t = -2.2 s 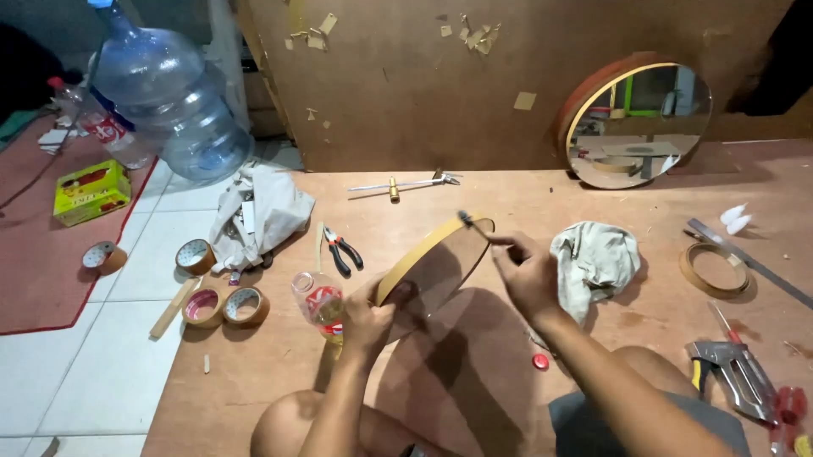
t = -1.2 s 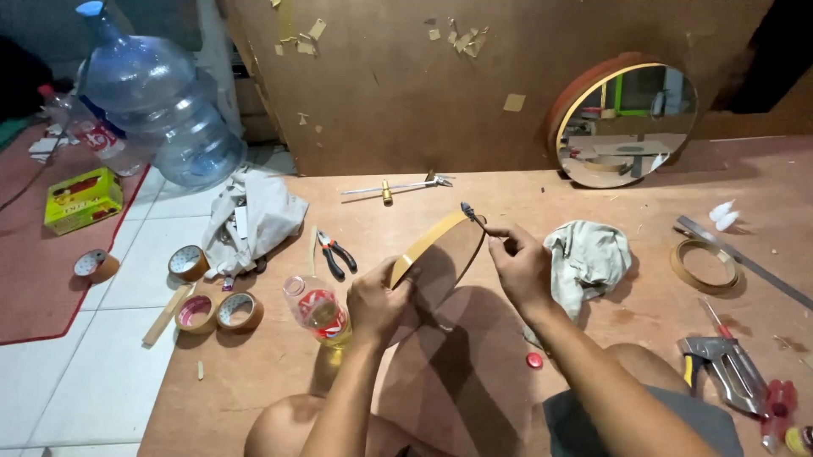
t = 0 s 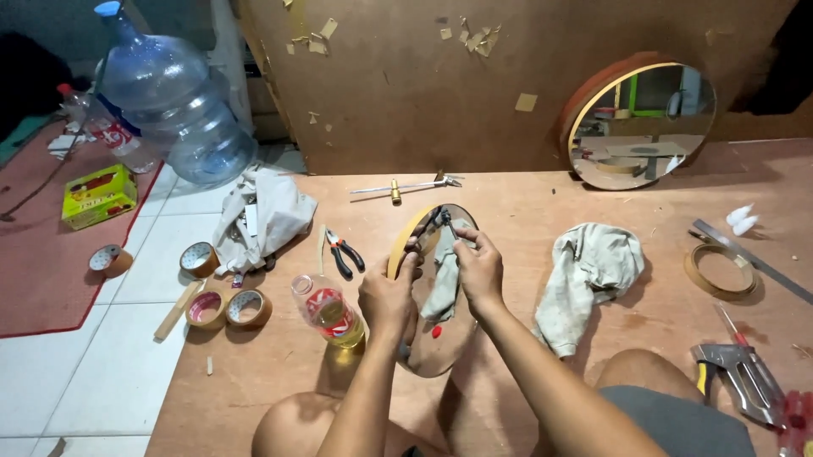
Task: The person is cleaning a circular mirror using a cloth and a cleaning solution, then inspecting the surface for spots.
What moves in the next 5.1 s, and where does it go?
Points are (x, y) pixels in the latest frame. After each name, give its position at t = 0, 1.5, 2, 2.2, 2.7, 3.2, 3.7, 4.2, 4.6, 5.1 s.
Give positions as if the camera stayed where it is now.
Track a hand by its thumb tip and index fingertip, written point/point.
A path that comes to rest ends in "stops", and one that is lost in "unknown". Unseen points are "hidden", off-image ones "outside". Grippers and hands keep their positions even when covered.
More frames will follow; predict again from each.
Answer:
round mirror with tan wooden rim: (436, 289) (442, 262) (430, 274) (427, 273) (422, 275) (415, 287) (426, 277) (440, 274) (441, 274) (445, 270)
small dark brush: (453, 234) (474, 228) (486, 224) (465, 232) (430, 249) (438, 251) (435, 246) (460, 238) (476, 244) (480, 237)
left hand: (413, 257)/(410, 259) (413, 292)/(406, 272) (404, 294)/(395, 284) (401, 290)/(393, 285) (413, 246)/(395, 258) (408, 267)/(390, 255) (405, 272)/(395, 268) (426, 270)/(407, 267) (427, 274)/(411, 267) (433, 268)/(416, 265)
right hand: (458, 245)/(455, 230) (487, 243)/(487, 244) (497, 238)/(497, 237) (476, 247)/(479, 245) (441, 267)/(442, 257) (448, 266)/(444, 256) (447, 257)/(443, 251) (466, 251)/(468, 248) (483, 257)/(486, 256) (488, 249)/(490, 251)

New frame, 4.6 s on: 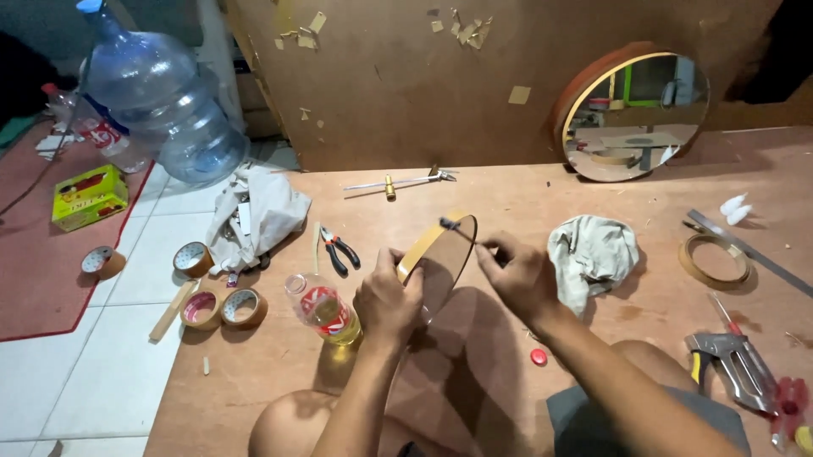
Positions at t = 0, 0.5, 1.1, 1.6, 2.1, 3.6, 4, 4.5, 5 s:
round mirror with tan wooden rim: (437, 269) (441, 265) (443, 264) (455, 263) (457, 258) (462, 259) (449, 243) (457, 266) (459, 267)
small dark brush: (470, 239) (474, 232) (474, 233) (618, 290) hidden (650, 303) stops
pale grey-green cloth: (589, 259) (589, 259) (589, 259) (589, 259) (586, 260) (495, 296) (497, 291) (482, 293) (494, 280)
left hand: (422, 270)/(406, 263) (429, 263)/(412, 261) (434, 257)/(415, 256) (446, 246)/(428, 247) (447, 249)/(428, 248) (447, 272)/(437, 266) (423, 295)/(415, 270) (442, 299)/(430, 272) (443, 304)/(431, 278)
right hand: (478, 251)/(481, 250) (483, 243)/(486, 245) (483, 244)/(488, 249) (622, 280)/(661, 288) (605, 227)/(620, 229) (496, 211)/(496, 212) (419, 280)/(414, 274) (466, 237)/(466, 235) (496, 211)/(494, 203)

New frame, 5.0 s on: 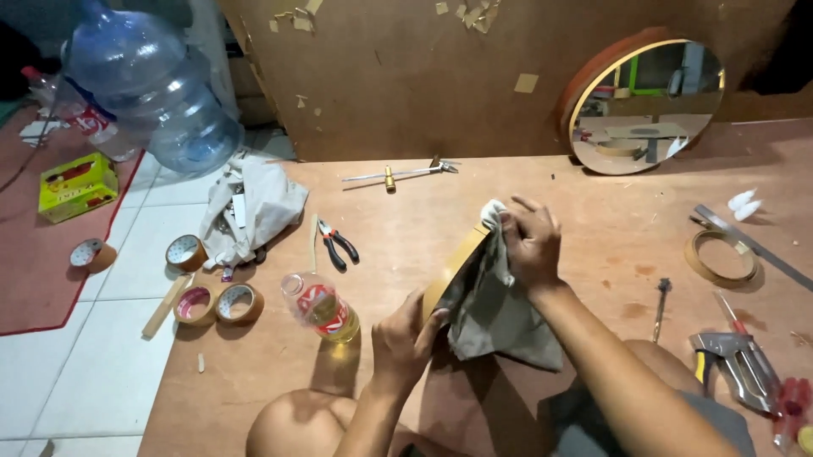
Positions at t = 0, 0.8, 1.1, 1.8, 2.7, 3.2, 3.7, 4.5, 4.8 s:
round mirror with tan wooden rim: (460, 273) (452, 280) (447, 296) (458, 263) (435, 270) (460, 273) (448, 264) (441, 274) (464, 271)
pale grey-green cloth: (506, 305) (507, 319) (507, 316) (497, 319) (486, 322) (491, 333) (487, 324) (487, 324) (495, 327)
left hand: (443, 311)/(431, 284) (427, 322)/(421, 307) (452, 306)/(431, 297) (449, 284)/(439, 269) (415, 290)/(409, 276) (457, 291)/(444, 274) (454, 280)/(436, 262) (456, 293)/(435, 268) (448, 298)/(431, 275)
right hand: (499, 216)/(497, 207) (508, 217)/(502, 228) (439, 256)/(431, 268) (490, 195)/(469, 200) (472, 193)/(449, 219) (491, 219)/(461, 232) (451, 211)/(430, 217) (454, 228)/(425, 223) (528, 204)/(492, 230)

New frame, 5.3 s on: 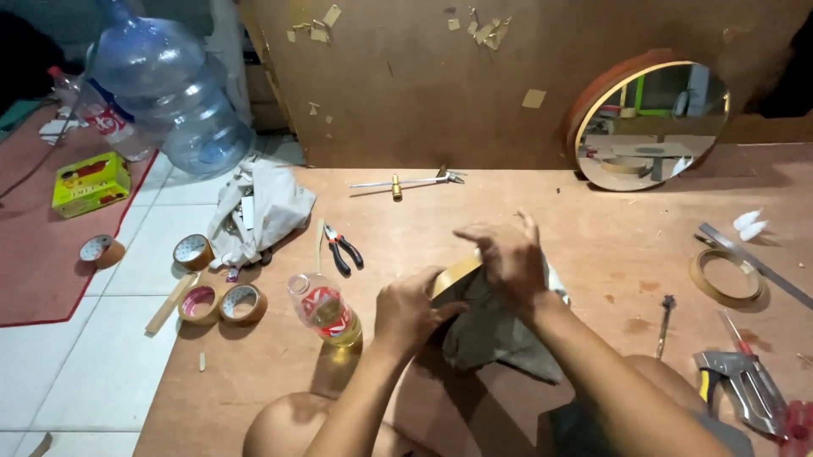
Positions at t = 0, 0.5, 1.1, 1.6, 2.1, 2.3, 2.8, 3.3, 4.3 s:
round mirror with tan wooden rim: (460, 282) (456, 273) (458, 271) (478, 264) (466, 266) (464, 262) (450, 264) (470, 260) (466, 267)
pale grey-green cloth: (506, 324) (501, 323) (507, 321) (521, 302) (527, 312) (511, 316) (507, 311) (518, 318) (507, 317)
left hand: (466, 310)/(444, 278) (456, 304)/(435, 274) (453, 303)/(431, 276) (452, 287)/(440, 277) (483, 278)/(454, 269) (458, 288)/(431, 271) (461, 287)/(434, 263) (471, 296)/(449, 261) (464, 303)/(433, 283)
right hand: (482, 237)/(456, 228) (489, 211)/(464, 224) (516, 207)/(472, 224) (435, 251)/(434, 254) (458, 229)/(454, 244) (516, 201)/(479, 212) (475, 211)/(441, 223) (509, 205)/(490, 231) (512, 211)/(480, 219)

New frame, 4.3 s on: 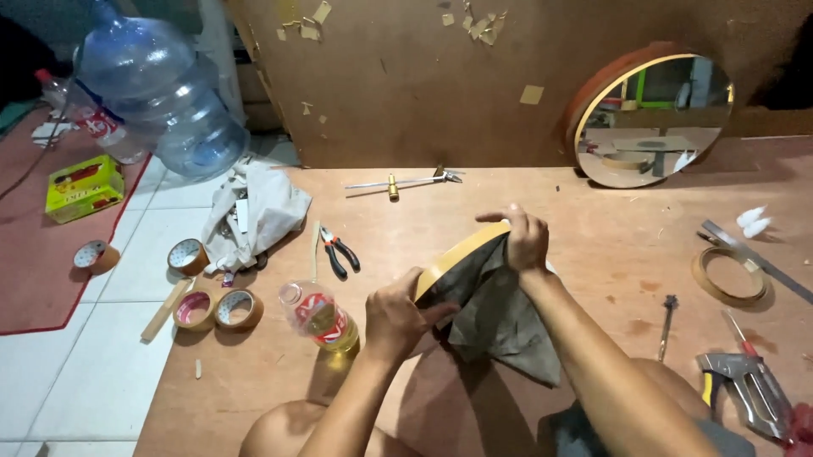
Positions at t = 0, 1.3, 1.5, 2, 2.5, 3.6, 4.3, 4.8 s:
round mirror with tan wooden rim: (464, 269) (467, 278) (478, 267) (479, 275) (463, 291) (491, 285) (489, 236) (475, 212)
pale grey-green cloth: (506, 320) (518, 323) (523, 323) (520, 324) (512, 307) (561, 271) (560, 274) (571, 286)
left hand: (461, 306)/(430, 286) (474, 301)/(448, 281) (462, 298)/(441, 284) (457, 301)/(439, 286) (425, 271)/(435, 265) (428, 278)/(456, 265) (398, 257)/(433, 245) (383, 250)/(421, 236)
right hand: (512, 211)/(479, 220) (479, 239)/(458, 239) (542, 206)/(506, 217) (550, 215)/(542, 233) (468, 253)/(477, 270) (478, 213)/(463, 182) (451, 217)/(451, 163) (468, 198)/(511, 140)

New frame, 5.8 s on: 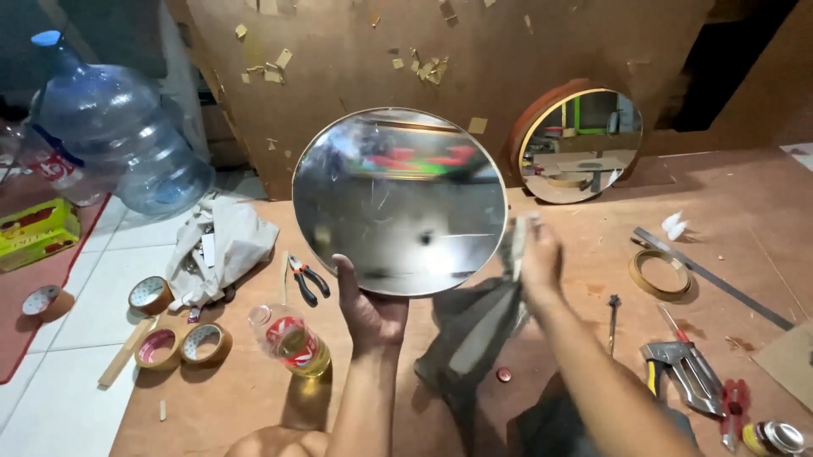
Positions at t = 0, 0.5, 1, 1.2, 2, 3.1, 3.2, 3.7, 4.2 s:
round mirror with tan wooden rim: (400, 202) (447, 193) (454, 224) (462, 215) (491, 172) (516, 189) (511, 188) (467, 190) (442, 188)
pale grey-green cloth: (480, 324) (715, 307) (715, 307) (715, 307) (715, 307) (675, 291) (615, 290) (481, 360) (483, 366)
left hand: (335, 256)/(356, 234) (351, 234)/(380, 214) (362, 239)/(388, 228) (366, 255)/(383, 244) (367, 223)/(388, 222) (406, 215)/(443, 215) (403, 214)/(438, 204) (359, 195)/(400, 208) (348, 221)/(377, 202)
right hand: (534, 212)/(520, 218) (719, 208)/(766, 192) (553, 202)/(546, 201) (561, 200)/(554, 203) (631, 146)/(614, 168) (724, 224)/(705, 236) (640, 231)/(620, 223) (414, 279)/(406, 274) (422, 280)/(420, 280)

